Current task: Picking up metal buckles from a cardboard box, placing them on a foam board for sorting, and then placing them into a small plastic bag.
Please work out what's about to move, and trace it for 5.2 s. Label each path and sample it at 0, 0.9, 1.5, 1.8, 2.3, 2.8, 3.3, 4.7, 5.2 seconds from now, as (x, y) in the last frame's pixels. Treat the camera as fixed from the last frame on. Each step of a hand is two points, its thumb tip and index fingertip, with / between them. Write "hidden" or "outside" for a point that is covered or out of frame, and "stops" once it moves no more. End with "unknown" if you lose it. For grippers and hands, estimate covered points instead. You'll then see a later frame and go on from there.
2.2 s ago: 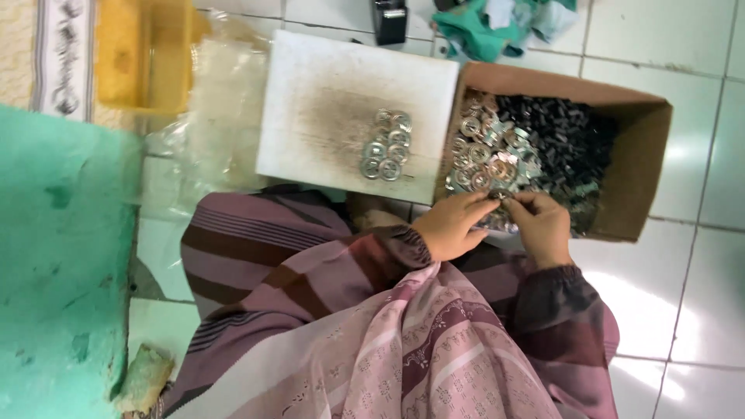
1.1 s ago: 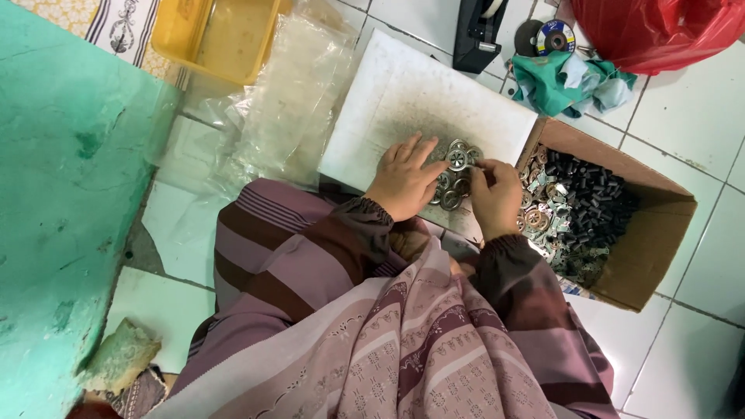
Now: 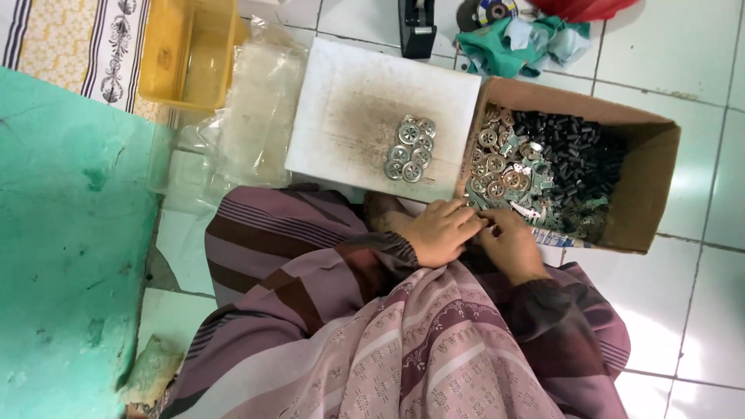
small clear plastic bag: hidden hidden hidden (236, 118) (263, 159) (329, 224) (313, 248) (395, 226) (375, 224)
left hand: (462, 247)/(481, 223) (473, 241)/(485, 222) (246, 192)/(248, 191) (192, 174)/(209, 177) (236, 182)/(206, 156) (300, 201)/(306, 199) (251, 228)/(282, 225) (399, 243)/(398, 240) (393, 239)/(390, 234)
right hand: (482, 226)/(480, 212) (488, 208)/(493, 197) (342, 198)/(336, 187) (262, 172)/(243, 155) (286, 177)/(281, 175) (338, 256)/(338, 244) (404, 235)/(384, 225) (427, 234)/(438, 237) (405, 236)/(398, 239)

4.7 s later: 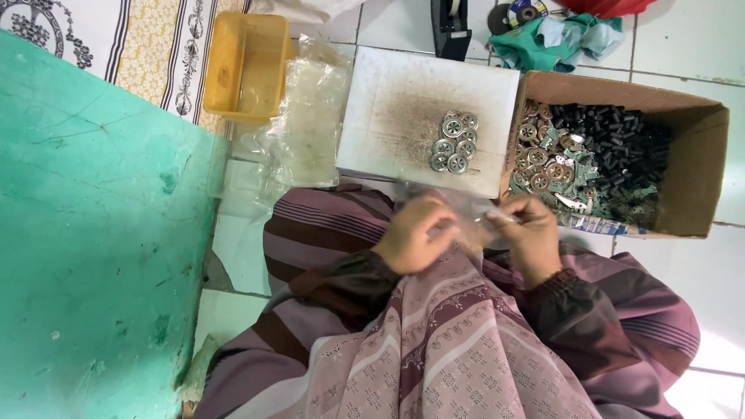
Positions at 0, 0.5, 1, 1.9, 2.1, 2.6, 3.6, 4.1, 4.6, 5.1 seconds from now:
small clear plastic bag: (452, 209) (430, 209) (430, 206) (444, 216) (447, 223) (412, 213) (420, 212) (421, 209) (419, 218) (411, 220)
left hand: (459, 223)/(458, 221) (449, 224)/(446, 219) (472, 241)/(462, 221) (451, 232)/(473, 225) (419, 222)/(449, 201) (385, 215)/(406, 190) (400, 209)/(416, 182) (401, 204)/(415, 180) (391, 220)/(422, 194) (382, 210)/(407, 185)
right hand: (486, 214)/(499, 215) (467, 214)/(460, 218) (460, 223)/(462, 219) (479, 227)/(487, 214) (453, 252)/(475, 191) (427, 222)/(429, 203) (453, 166)/(465, 150) (457, 173)/(464, 156) (459, 162)/(462, 152) (439, 169)/(450, 152)

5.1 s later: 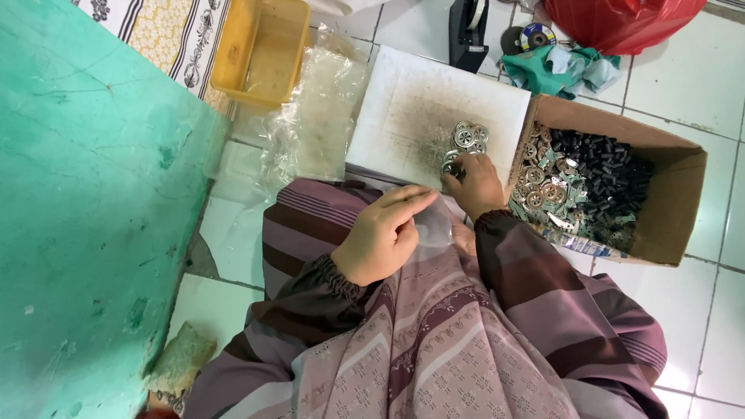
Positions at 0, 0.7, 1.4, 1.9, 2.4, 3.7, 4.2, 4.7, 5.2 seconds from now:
small clear plastic bag: (431, 226) (430, 228) (433, 215) (443, 218) (438, 217) (435, 230) (439, 219) (454, 230) (451, 237)
left hand: (407, 214)/(438, 191) (406, 220)/(434, 195) (409, 207)/(432, 182) (415, 215)/(456, 188) (413, 209)/(441, 183) (414, 225)/(442, 199) (416, 212)/(445, 187) (429, 226)/(467, 201) (432, 231)/(461, 208)
right hand: (445, 177)/(457, 163) (445, 179)/(461, 167) (478, 175)/(485, 163) (471, 168)/(485, 155) (478, 168)/(484, 158) (447, 171)/(465, 158) (464, 217)/(464, 217) (486, 161)/(491, 155) (466, 141)/(480, 136)

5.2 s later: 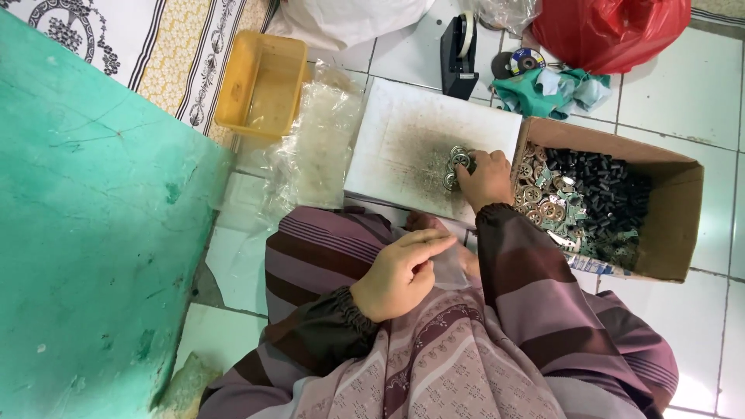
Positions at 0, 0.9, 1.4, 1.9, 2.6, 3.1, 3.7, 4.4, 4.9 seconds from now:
small clear plastic bag: (448, 265) (448, 258) (446, 266) (436, 244) (438, 250) (433, 251) (444, 257) (454, 243) (470, 221)
round metal buckle: (451, 182) (451, 182) (451, 182) (451, 182) (451, 182) (452, 182) (456, 246) hidden hidden
round metal buckle: (473, 174) (473, 174) (472, 174) (469, 197) hidden hidden hidden hidden hidden
left hand: (430, 259)/(457, 237) (425, 255)/(447, 229) (423, 261)/(447, 235) (415, 242)/(432, 215) (419, 246)/(436, 217) (417, 249)/(434, 220) (437, 241)/(460, 210) (429, 244)/(441, 256) (428, 216)/(460, 193)
right hand: (462, 165)/(476, 159) (490, 199)/(495, 198) (474, 177)/(487, 170) (477, 195)/(477, 199) (458, 188)/(468, 180) (457, 185)/(464, 185) (463, 252)/(477, 254) (464, 255)/(471, 257) (520, 211)/(530, 192)

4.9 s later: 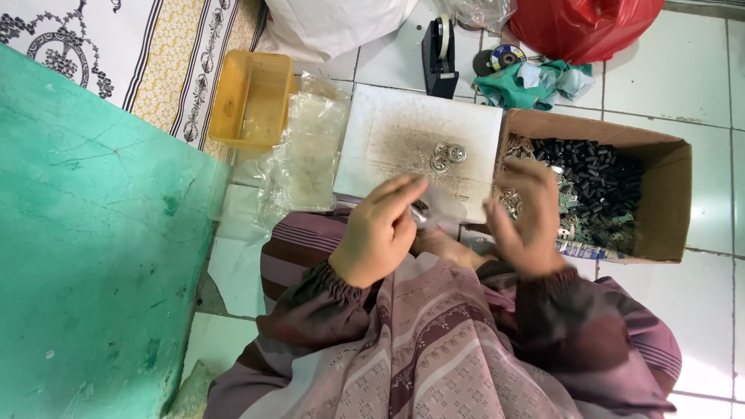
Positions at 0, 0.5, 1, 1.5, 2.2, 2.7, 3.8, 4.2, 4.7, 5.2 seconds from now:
small clear plastic bag: (440, 207) (430, 181) (431, 187) (422, 198) (413, 203) (424, 214) (415, 192) (403, 197) (407, 189) (449, 198)
round metal buckle: (441, 150) (441, 150) (441, 150) (441, 150) (441, 150) (441, 150) (454, 135) hidden hidden hidden
left hand: (400, 206)/(427, 180) (395, 191)/(421, 181) (397, 181)/(419, 154) (385, 203)/(407, 169) (384, 206)/(398, 175) (393, 216)/(416, 188) (384, 200)/(393, 169) (373, 205)/(379, 173) (346, 210)/(338, 172) (447, 242)/(447, 218)
right hand: (490, 195)/(498, 176) (459, 158)/(460, 142) (473, 166)/(476, 162) (453, 162)/(454, 156) (458, 172)/(464, 175) (480, 151)/(481, 147) (462, 140)/(476, 128) (429, 198)/(439, 171) (431, 203)/(437, 197) (474, 209)/(475, 210)

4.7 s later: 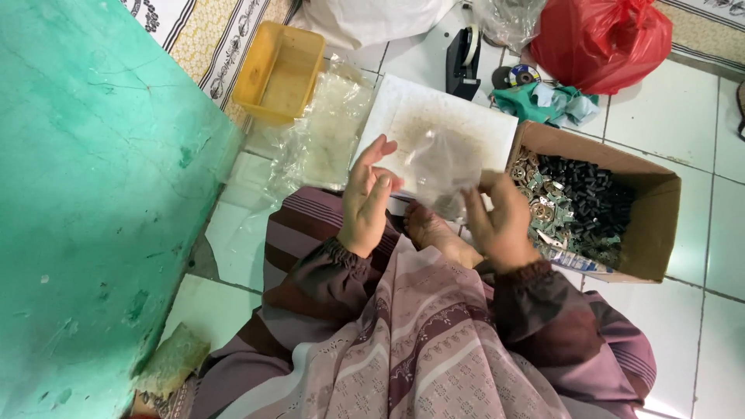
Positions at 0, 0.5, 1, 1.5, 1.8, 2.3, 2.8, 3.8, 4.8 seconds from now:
small clear plastic bag: (440, 169) (475, 184) (428, 162) (460, 181) (473, 179) (501, 182) (524, 215) (500, 235) (507, 235)
left hand: (384, 176)/(380, 140) (464, 229)/(465, 208) (438, 195)/(442, 194) (458, 204)/(457, 207) (460, 199)/(461, 206) (459, 234)/(454, 216) (450, 246)/(453, 228) (471, 229)/(471, 228) (487, 236)/(485, 239)
right hand: (461, 185)/(467, 180) (503, 193)/(505, 194) (467, 232)/(470, 225) (466, 235)/(471, 216) (438, 248)/(445, 232) (446, 237)/(453, 233) (548, 216)/(550, 219) (502, 251)/(530, 234) (518, 247)/(525, 238)

